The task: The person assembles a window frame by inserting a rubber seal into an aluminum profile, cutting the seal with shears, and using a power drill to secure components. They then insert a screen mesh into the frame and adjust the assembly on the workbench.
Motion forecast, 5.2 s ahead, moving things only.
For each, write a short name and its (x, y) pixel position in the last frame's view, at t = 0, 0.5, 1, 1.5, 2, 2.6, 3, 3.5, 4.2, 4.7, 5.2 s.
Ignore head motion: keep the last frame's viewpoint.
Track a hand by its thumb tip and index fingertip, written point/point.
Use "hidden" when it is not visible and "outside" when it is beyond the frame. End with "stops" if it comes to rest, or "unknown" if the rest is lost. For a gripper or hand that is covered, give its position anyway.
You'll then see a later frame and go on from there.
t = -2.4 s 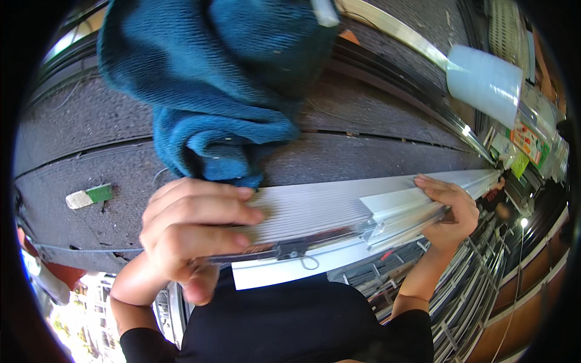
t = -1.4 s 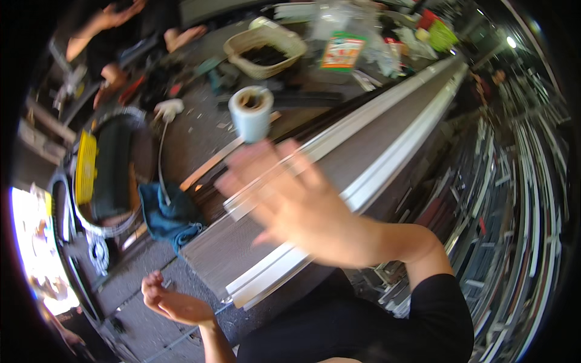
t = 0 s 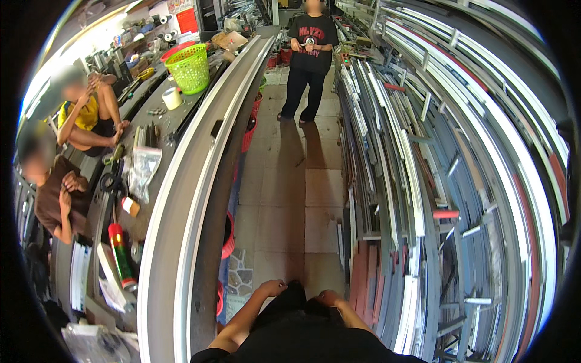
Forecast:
white aluminum profile: (171, 177) (171, 177) (171, 177) (171, 177) (171, 177) (247, 44) (250, 40) (254, 41) (253, 42) (255, 31) (255, 31)
pleated screen mesh with rail: (180, 195) (180, 195) (180, 195) (180, 195) (180, 195) (180, 195) (255, 43) stops
yellow-handled shears: hidden hidden hidden (252, 34) (252, 34) (252, 34) (252, 34) (252, 34) (267, 34) (269, 32) (269, 26)
left hand: (288, 287)/(283, 285) (292, 217)/(288, 221) (295, 145)/(291, 150) (295, 103)/(294, 107) (286, 43)/(288, 46) (256, 42)/(251, 42) (258, 39)/(254, 39) (257, 40)/(256, 41) (256, 42)/(253, 41) (261, 31)/(255, 30) (272, 27)/(273, 32)
right hand: (313, 298)/(319, 297) (326, 207)/(331, 210) (322, 139)/(325, 142) (312, 98)/(315, 102) (286, 39)/(284, 43) (259, 46)/(252, 43) (261, 38)/(256, 39) (256, 32)/(255, 33) (271, 36)/(275, 37) (274, 34)/(273, 35) (276, 14)/(271, 17)

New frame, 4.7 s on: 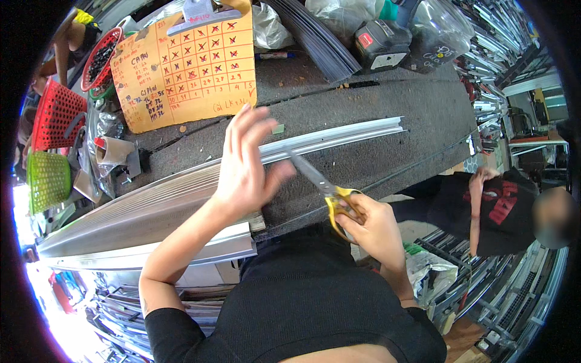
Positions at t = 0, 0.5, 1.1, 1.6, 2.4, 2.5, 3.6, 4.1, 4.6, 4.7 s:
white aluminum profile: (209, 165) (209, 165) (219, 152) (226, 154) (256, 169) (258, 171) (254, 161) (252, 157) (253, 159) (256, 160)
yellow-handled shears: (330, 192) (360, 195) (364, 88) (326, 95) (323, 107) (323, 106) (314, 72) (400, 98) (379, 141) (375, 141)
left hand: (296, 161)/(280, 124) (357, 212)/(337, 213) (305, 142)/(303, 135) (309, 118)/(295, 125) (312, 147)/(310, 138) (310, 148)/(310, 138) (316, 145)/(309, 140) (310, 164)/(312, 163) (317, 171)/(320, 172) (318, 172)/(320, 173)
right hand: (337, 212)/(343, 204) (466, 228)/(469, 157) (387, 55)/(390, 62) (320, 51)/(330, 57) (314, 40)/(337, 45) (313, 41)/(337, 45) (307, 52)/(326, 54) (432, 57)/(414, 72) (432, 155)/(397, 112) (427, 153)/(391, 116)

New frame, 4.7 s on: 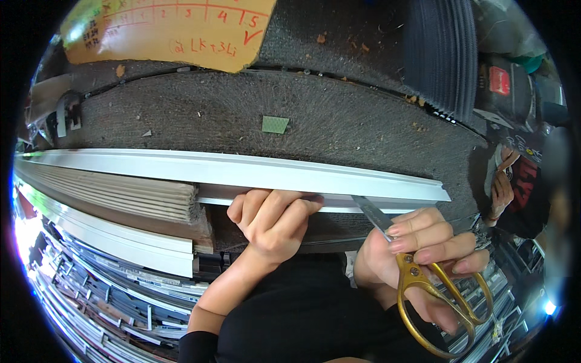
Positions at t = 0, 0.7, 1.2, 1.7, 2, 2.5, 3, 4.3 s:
white aluminum profile: (218, 169) (180, 158) (112, 148) (122, 134) (165, 128) (132, 127) (118, 120) (162, 145)
yellow-handled shears: (413, 268) (434, 217) (434, 168) (342, 71) stops
left hand: (310, 201)/(312, 207) (316, 201)/(314, 205) (316, 186)/(316, 182) (323, 185)/(317, 180) (324, 179)/(320, 177) (324, 179)/(323, 174) (325, 176)/(324, 169) (314, 185)/(315, 175)
right hand: (441, 340)/(457, 262) (490, 242)/(462, 207) (484, 177)/(455, 185) (229, 334)/(152, 351) unknown

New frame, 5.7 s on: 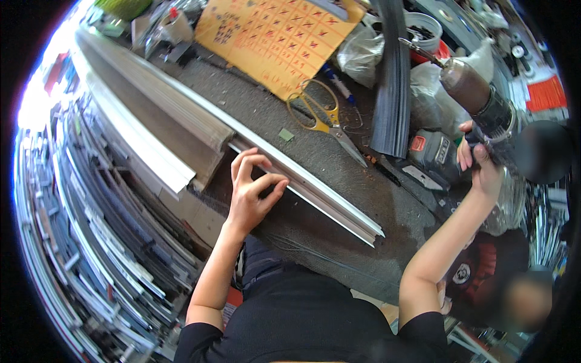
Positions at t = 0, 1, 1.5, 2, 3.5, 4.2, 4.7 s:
white aluminum profile: (222, 116) (245, 138) (252, 143) (254, 141) (259, 148) stops
pleated screen mesh with rail: (159, 113) (159, 113) (159, 113) (159, 113) (133, 88) (134, 89) (138, 91)
cordless power drill: (477, 132) (360, 275) (388, 240) (409, 248) (445, 175) (436, 171) (421, 172)
left hand: (283, 185)/(281, 179) (287, 194)/(277, 186) (292, 189)/(281, 182) (295, 187)/(283, 180) (219, 121)/(215, 116) (212, 117)/(208, 113) (224, 134)/(222, 121)
right hand: (476, 149)/(462, 126) (340, 295)/(356, 268) (361, 262)/(380, 248) (393, 262)/(397, 254) (501, 150)/(486, 152) (454, 150)/(468, 152) (447, 158)/(470, 165)

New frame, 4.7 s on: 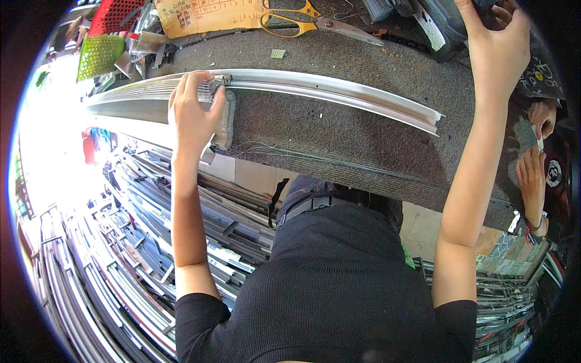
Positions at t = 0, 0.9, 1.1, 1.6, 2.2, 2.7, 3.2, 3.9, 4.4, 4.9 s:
white aluminum profile: (245, 77) (216, 72) (215, 71) (219, 76) (206, 71) (181, 67) (166, 76) (121, 94) (124, 90) (122, 95)
pleated screen mesh with rail: (150, 104) (148, 100) (151, 96) (155, 96) (151, 96) (148, 97) (145, 101) (117, 118) (115, 117) (108, 124)
left hand: (220, 88)/(211, 78) (209, 88)/(206, 85) (210, 91)/(207, 87) (209, 92)/(206, 88) (209, 100)/(205, 97) (234, 114)/(218, 92) (224, 116)/(226, 96) (238, 122)/(232, 89) (234, 114)/(229, 90) (227, 114)/(222, 97)
right hand: outside (335, 111)/(339, 83) (306, 108)/(308, 81) (274, 105)/(273, 80) (281, 100)/(277, 76) (300, 110)/(305, 77) (322, 110)/(322, 77) (296, 100)/(287, 74) (295, 98)/(288, 70) (295, 106)/(297, 79)

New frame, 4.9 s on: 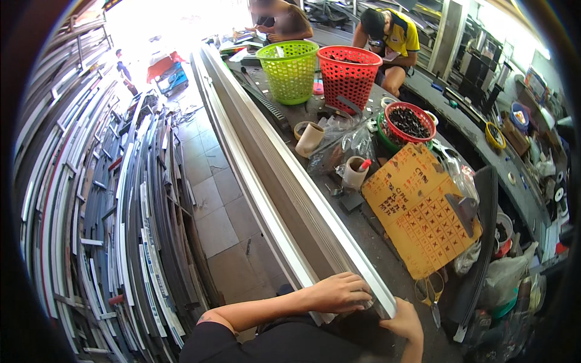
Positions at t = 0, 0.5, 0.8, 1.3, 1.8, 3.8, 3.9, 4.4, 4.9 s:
white aluminum profile: (295, 168) (304, 181) (304, 194) (361, 255) (381, 284) (374, 276) (374, 274) (290, 170) (290, 170)
pleated screen mesh with rail: (271, 177) (280, 183) (278, 191) (327, 243) (332, 246) (332, 254) stops
left hand: (361, 308)/(369, 298) (362, 309)/(368, 300) (364, 306)/(371, 298) (368, 301)/(373, 291) (361, 296)/(364, 290) outside outside (246, 286)/(246, 280) (183, 175)/(181, 169)
right hand: (381, 326)/(390, 309) outside/(416, 354) outside outside outside outside outside (401, 279)/(401, 286) (243, 126)/(249, 127)

